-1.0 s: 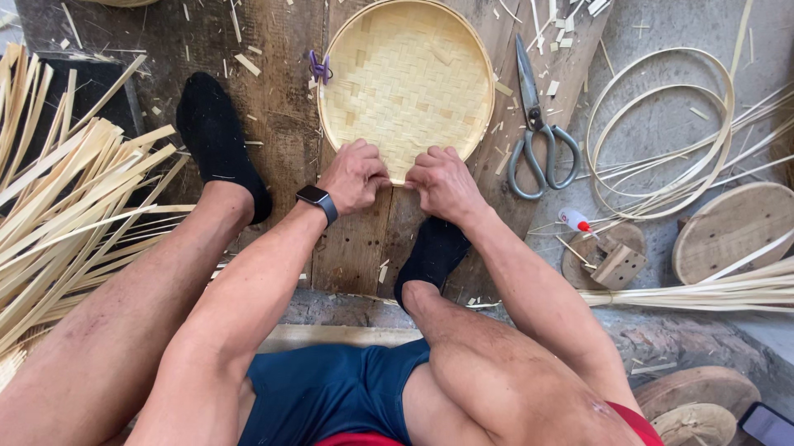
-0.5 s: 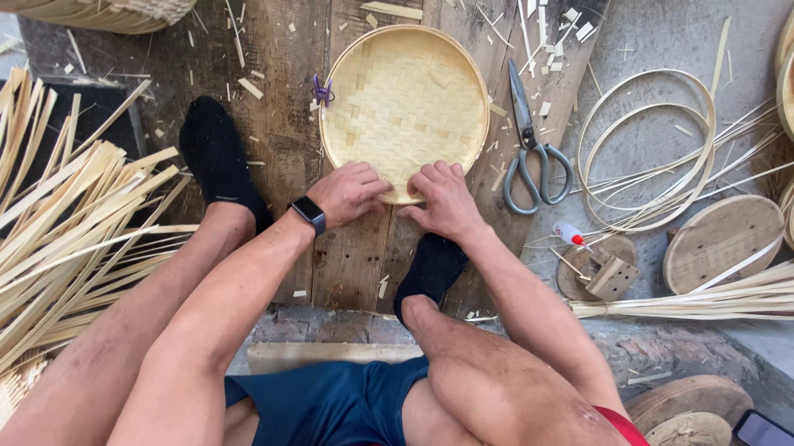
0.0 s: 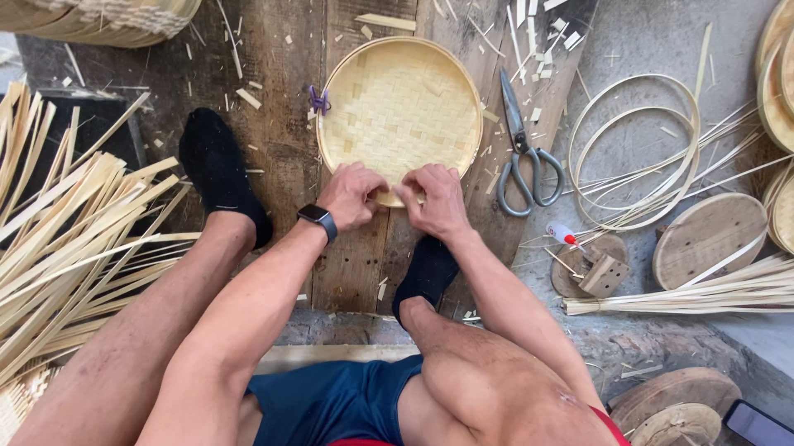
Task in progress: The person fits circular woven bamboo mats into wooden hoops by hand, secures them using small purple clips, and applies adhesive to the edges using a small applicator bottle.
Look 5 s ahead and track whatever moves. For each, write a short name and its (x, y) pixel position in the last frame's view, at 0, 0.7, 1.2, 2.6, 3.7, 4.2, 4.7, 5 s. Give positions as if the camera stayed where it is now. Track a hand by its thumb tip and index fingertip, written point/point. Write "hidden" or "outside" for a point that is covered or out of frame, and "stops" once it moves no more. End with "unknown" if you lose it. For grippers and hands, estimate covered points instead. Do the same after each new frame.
round woven bamboo tray with hoop: (399, 120) (406, 120) (409, 123) (384, 112) (404, 91) (401, 87) (385, 86) (393, 98)
small purple clip: (319, 102) (319, 102) (328, 102) (386, 24) (484, 124) (483, 120) (492, 133) (498, 141)
left hand: (376, 203)/(382, 194) (347, 171)/(332, 171) (350, 165)/(336, 176) (403, 192)/(395, 189) (398, 158)/(393, 153) (413, 163)/(411, 156) (404, 170)/(407, 169) (415, 179)/(410, 179)
right hand: (397, 189)/(408, 187) (388, 162)/(404, 170) (386, 156)/(402, 170) (396, 155)/(410, 156) (409, 145)/(423, 144) (406, 144)/(416, 141) (436, 180)/(431, 160) (493, 144)/(491, 136)

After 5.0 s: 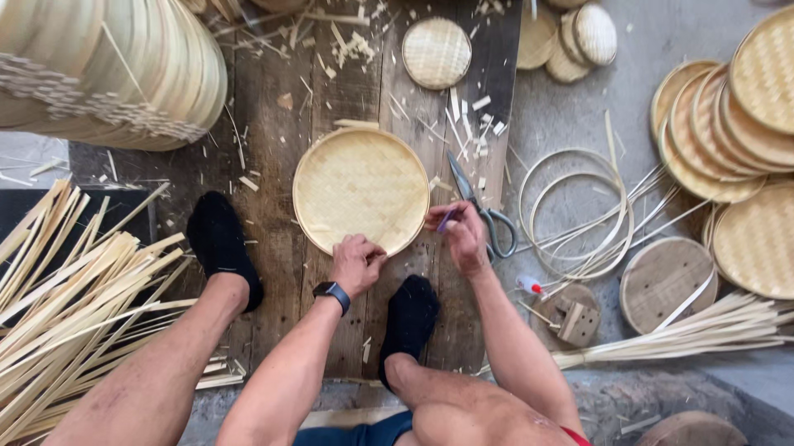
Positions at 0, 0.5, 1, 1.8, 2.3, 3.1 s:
round woven bamboo tray with hoop: (361, 193) (357, 184) (362, 192) (392, 181) (418, 178) (422, 176)
small purple clip: (445, 219) (430, 214) (452, 297) hidden hidden hidden
small glue bottle with red cap: (528, 285) (528, 285) (528, 285) (459, 263) (413, 234) (408, 241)
left hand: (385, 257)/(381, 257) (391, 252)/(379, 252) (307, 215)/(284, 205) (342, 226)/(328, 211) (374, 232)/(362, 229) (380, 232)/(368, 226)
right hand: (439, 221)/(438, 216) (411, 226)/(428, 222) (484, 292)/(496, 294) (448, 268)/(458, 249) (406, 240)/(413, 221) (399, 248)/(404, 228)

